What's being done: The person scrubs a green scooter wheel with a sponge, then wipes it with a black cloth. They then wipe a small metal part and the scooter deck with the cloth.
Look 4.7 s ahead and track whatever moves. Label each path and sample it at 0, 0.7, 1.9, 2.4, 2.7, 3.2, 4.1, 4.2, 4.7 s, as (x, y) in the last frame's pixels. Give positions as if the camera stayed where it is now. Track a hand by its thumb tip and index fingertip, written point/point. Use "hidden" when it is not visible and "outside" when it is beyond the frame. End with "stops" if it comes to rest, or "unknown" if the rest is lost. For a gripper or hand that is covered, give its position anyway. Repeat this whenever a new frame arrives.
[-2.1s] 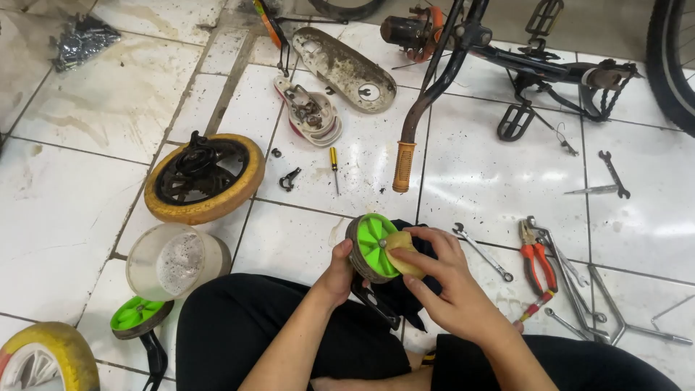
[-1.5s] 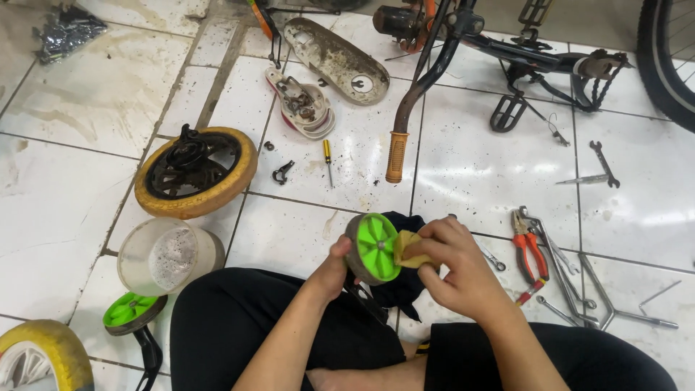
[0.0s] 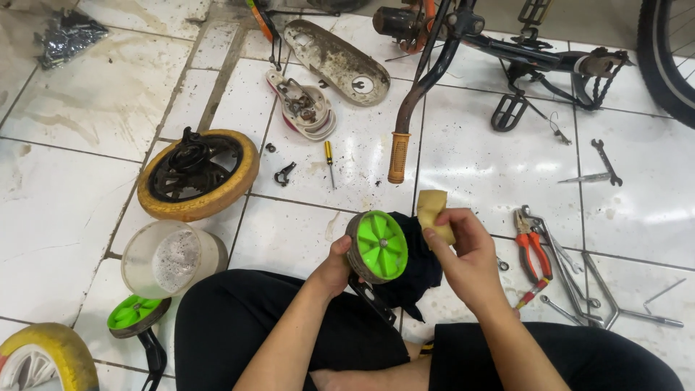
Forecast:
green training wheel with black bracket: (378, 248) (371, 257) (383, 278) (383, 278) (380, 268) (383, 268) (376, 262) (379, 262) (385, 268)
yellow sponge: (434, 215) (399, 248) (411, 250) (433, 229) (398, 245) (403, 243) (394, 237) (398, 239) (421, 242)
left hand: (348, 229)/(377, 248) (344, 231)/(379, 245) (365, 241)/(391, 263) (359, 237)/(387, 262) (357, 237)/(396, 251) (365, 248)/(386, 265) (366, 239)/(373, 264) (371, 245)/(371, 266) (378, 276)/(383, 258)
right hand: (427, 236)/(435, 223) (402, 271)/(380, 252) (413, 269)/(393, 261) (447, 250)/(421, 231) (403, 269)/(395, 246) (414, 266)/(389, 250) (395, 260)/(378, 241) (399, 262)/(381, 244) (441, 254)/(417, 233)

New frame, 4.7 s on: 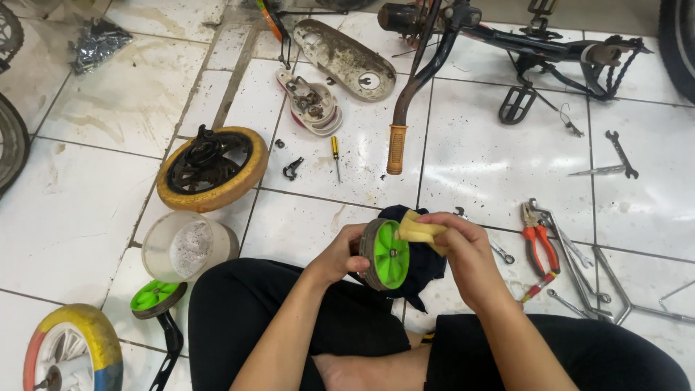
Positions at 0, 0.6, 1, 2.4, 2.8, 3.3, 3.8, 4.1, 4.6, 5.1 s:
green training wheel with black bracket: (384, 255) (372, 236) (371, 238) (378, 242) (361, 232) (374, 244) (367, 230) (374, 244) stops
yellow sponge: (419, 230) (389, 245) (388, 263) (396, 262) (392, 226) (398, 258) (384, 239) (392, 273) (387, 234) (395, 217)
left hand: (376, 262)/(383, 246) (372, 259)/(378, 221) (373, 268)/(374, 211) (370, 237)/(376, 242) (327, 209)/(368, 224) (358, 235)/(371, 245) (357, 236)/(369, 226) (359, 251)/(377, 233) (369, 245)/(373, 245) (366, 234)/(371, 242)
right hand: (439, 241)/(416, 222) (397, 275)/(377, 251) (393, 268)/(372, 262) (404, 256)/(390, 267) (399, 245)/(387, 219) (395, 255)/(386, 255) (386, 267)/(375, 250) (392, 268)/(377, 270) (396, 253)/(384, 237) (412, 226)/(395, 216)

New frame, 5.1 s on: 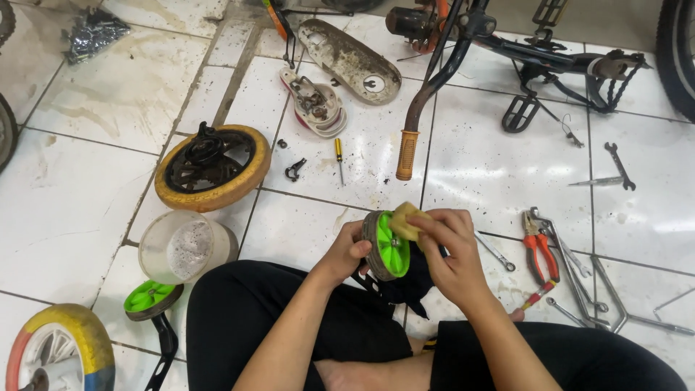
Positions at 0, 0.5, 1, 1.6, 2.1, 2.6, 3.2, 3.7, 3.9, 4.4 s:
green training wheel with black bracket: (387, 248) (386, 238) (387, 239) (380, 239) (372, 234) (384, 219) (372, 210) (401, 192) (407, 188) (404, 185)
yellow sponge: (406, 222) (400, 230) (409, 216) (419, 214) (407, 232) (422, 227) (394, 241) (415, 220) (418, 220) (393, 224)
left hand: (377, 238)/(379, 245) (380, 228)/(381, 239) (378, 227)/(378, 239) (360, 216)/(375, 230) (338, 214)/(376, 228) (360, 207)/(386, 212) (334, 195)/(395, 199) (415, 253)/(405, 218) (423, 270)/(403, 248) (418, 277)/(392, 266)
right hand: (424, 231)/(407, 220) (409, 241)/(397, 226) (416, 232)/(410, 208) (426, 221)/(419, 210) (407, 246)/(400, 239) (438, 227)/(425, 228) (387, 254)/(393, 236) (400, 227)/(401, 224) (403, 225)/(405, 224) (397, 243)/(393, 229)

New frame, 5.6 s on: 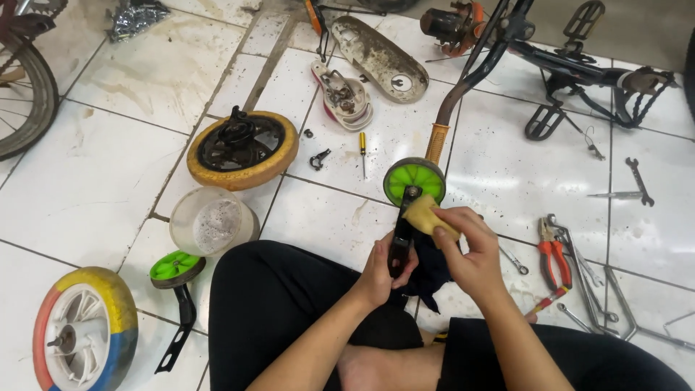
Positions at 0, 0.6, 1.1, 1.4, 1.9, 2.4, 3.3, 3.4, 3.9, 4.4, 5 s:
green training wheel with black bracket: (413, 187) (343, 200) (341, 187) (347, 184) (408, 175) (421, 191) (414, 190) (416, 190) (386, 185) (368, 173) (354, 158)
yellow sponge: (426, 215) (391, 223) (388, 237) (392, 263) (402, 226) (417, 226) (379, 230) (379, 240) (372, 261) (374, 251) (403, 260)
left hand: (376, 233)/(412, 259) (343, 229)/(393, 223) (338, 201)/(377, 215) (334, 195)/(367, 213) (356, 204)/(370, 241) (371, 217)/(396, 223) (367, 204)/(398, 223) (369, 208)/(395, 228) (356, 206)/(371, 228) (351, 201)/(357, 219) (341, 194)/(353, 204)
right hand: (436, 225)/(432, 211) (397, 236)/(395, 212) (396, 249)/(383, 234) (394, 266)/(391, 276) (417, 225)/(398, 220) (401, 226)/(413, 210) (384, 250)/(371, 242) (387, 259)/(374, 251) (381, 283)/(367, 266) (389, 274)/(375, 254) (416, 265)/(401, 252)

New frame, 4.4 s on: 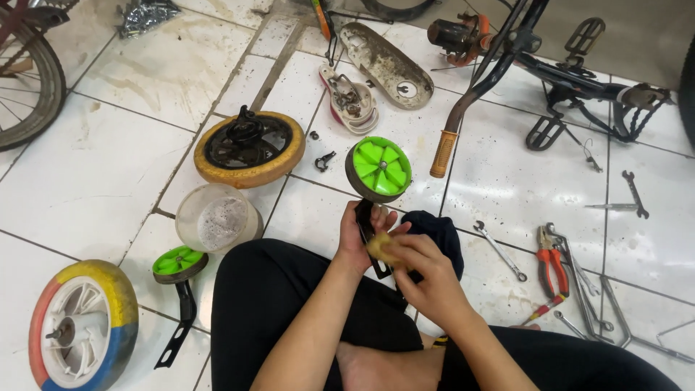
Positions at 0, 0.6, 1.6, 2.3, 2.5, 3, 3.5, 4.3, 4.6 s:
green training wheel with black bracket: (379, 172) (366, 156) (374, 173) (365, 177) (364, 176) (392, 175) (408, 182) (444, 212) (436, 205)
yellow sponge: (383, 249) (411, 258) (226, 217) (214, 222) stops
black cloth: (437, 239) (437, 239) (437, 239) (437, 239) (437, 239) (418, 258) (435, 231) (408, 244) (406, 244)
left hand: (361, 199)/(367, 216) (351, 192)/(363, 201) (354, 202)/(374, 214) (350, 204)/(366, 213) (347, 206)/(366, 213) (363, 201)/(385, 217) (377, 210)/(394, 230) (404, 230)/(415, 265) (412, 236)/(419, 268)
right hand: (399, 270)/(385, 250) (425, 263)/(410, 250) (202, 231)/(217, 212) (298, 236)/(289, 228) (403, 242)/(395, 236) (421, 238)/(453, 229) (464, 223)/(440, 210) (422, 238)/(420, 231) (427, 229)/(420, 228)

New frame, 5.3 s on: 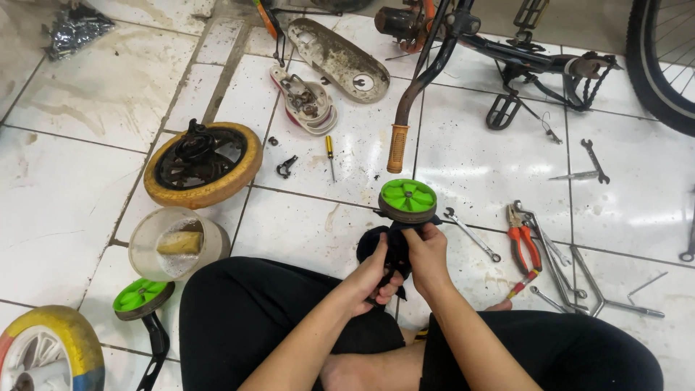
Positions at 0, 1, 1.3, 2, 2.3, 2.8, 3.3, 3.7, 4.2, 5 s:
green training wheel with black bracket: (407, 203) (399, 193) (407, 200) (409, 191) (377, 215) (323, 194) (360, 211) (343, 209) (305, 205) (276, 203)
black cloth: (388, 245) (392, 238) (389, 247) (395, 255) (385, 278) (385, 263) (383, 277) (377, 275) (362, 287) (362, 283)
left hand: (380, 232)/(401, 267) (361, 215)/(391, 249) (378, 223)/(393, 274) (370, 222)/(373, 249) (396, 230)/(399, 240) (332, 207)/(357, 214) (368, 227)/(381, 249) (360, 225)/(374, 247) (337, 214)/(332, 203) (316, 201)/(297, 191)
right hand: (399, 223)/(402, 227) (384, 239)/(392, 240) (395, 231)/(398, 232) (401, 246)/(393, 247) (381, 273)/(376, 281) (385, 239)/(378, 249) (372, 270)/(372, 274) (377, 261)/(368, 274) (367, 282)/(370, 298) (358, 266)/(358, 272)

